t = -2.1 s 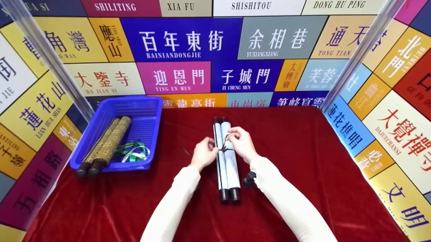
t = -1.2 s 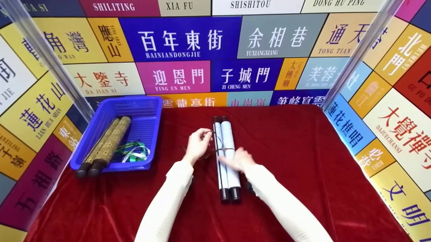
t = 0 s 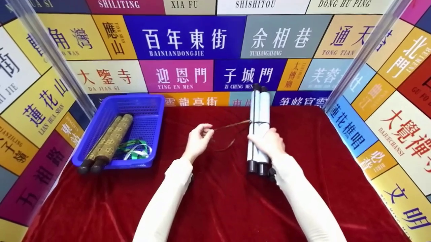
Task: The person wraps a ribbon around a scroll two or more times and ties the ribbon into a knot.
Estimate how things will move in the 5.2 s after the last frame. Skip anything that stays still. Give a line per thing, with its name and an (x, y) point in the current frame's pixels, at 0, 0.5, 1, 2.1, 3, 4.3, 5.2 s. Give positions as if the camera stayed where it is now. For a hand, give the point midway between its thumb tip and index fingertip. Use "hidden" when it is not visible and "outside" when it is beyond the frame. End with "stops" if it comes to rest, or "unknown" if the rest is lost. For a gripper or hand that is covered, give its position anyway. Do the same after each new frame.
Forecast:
pale blue scroll with black ends: (260, 128) (269, 120) (249, 133) (222, 158) stops
brown ribbon: (239, 124) (247, 120) (230, 123) (217, 149) (220, 149) (224, 142) (221, 141)
left hand: (217, 126) (220, 128) (211, 125) (207, 128) (201, 129) (236, 130) (229, 138)
right hand: (262, 132) (273, 126) (253, 136) (229, 153) (250, 136) (230, 143) (226, 137)

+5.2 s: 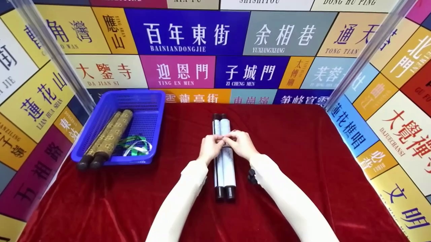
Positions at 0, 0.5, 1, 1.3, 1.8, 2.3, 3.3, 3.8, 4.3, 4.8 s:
left hand: (230, 136) (230, 138) (228, 140) (230, 139) (231, 137) (220, 139) (222, 135) (222, 133) (214, 140) (219, 144)

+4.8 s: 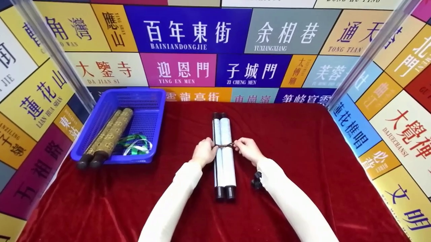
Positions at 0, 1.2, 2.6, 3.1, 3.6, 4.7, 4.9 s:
left hand: (220, 144) (229, 137) (227, 136) (231, 138) stops

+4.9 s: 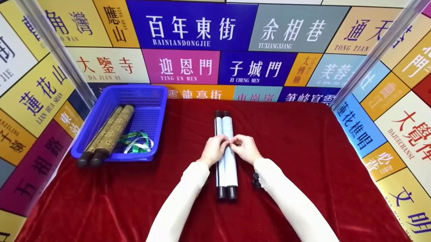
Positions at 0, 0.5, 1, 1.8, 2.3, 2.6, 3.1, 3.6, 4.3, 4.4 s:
left hand: (233, 139) (233, 138) (234, 139) (233, 141) (227, 141) (225, 140) (221, 141) (225, 141) (220, 141) (220, 141)

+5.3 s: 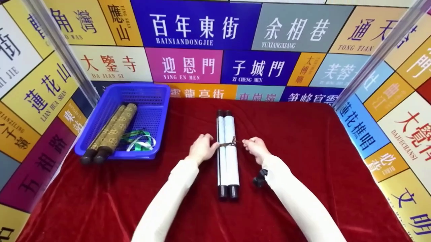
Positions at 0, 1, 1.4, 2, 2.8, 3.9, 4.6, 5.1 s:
pale blue scroll with black ends: (227, 153) (227, 153) (227, 153) (227, 153) (227, 153) (227, 153) (227, 153) (246, 141)
white ribbon: (141, 144) (147, 142) (147, 137) (147, 110) (196, 112) (233, 147) (234, 146) (237, 138)
left hand: (219, 139) (146, 138) (146, 134) (150, 110) (217, 112) (206, 145) (200, 142) (197, 139)
right hand: (249, 139) (255, 146) (255, 146) (255, 146) (253, 147) (250, 146) (231, 154) (249, 144)

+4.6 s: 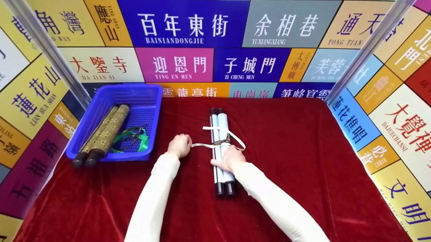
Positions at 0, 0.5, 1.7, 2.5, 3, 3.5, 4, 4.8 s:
pale blue scroll with black ends: (222, 151) (240, 139) (250, 135) (231, 145) stops
white ribbon: (228, 144) (231, 135) (228, 140) (221, 140) (220, 140) (221, 140) (222, 136) (228, 127)
left hand: (194, 141) (190, 138) (190, 139) (188, 136) (197, 132) (207, 136) (216, 119) (238, 130)
right hand: (225, 152) (243, 141) (254, 137) (235, 146) (243, 137) (251, 136) (250, 121) (232, 119)

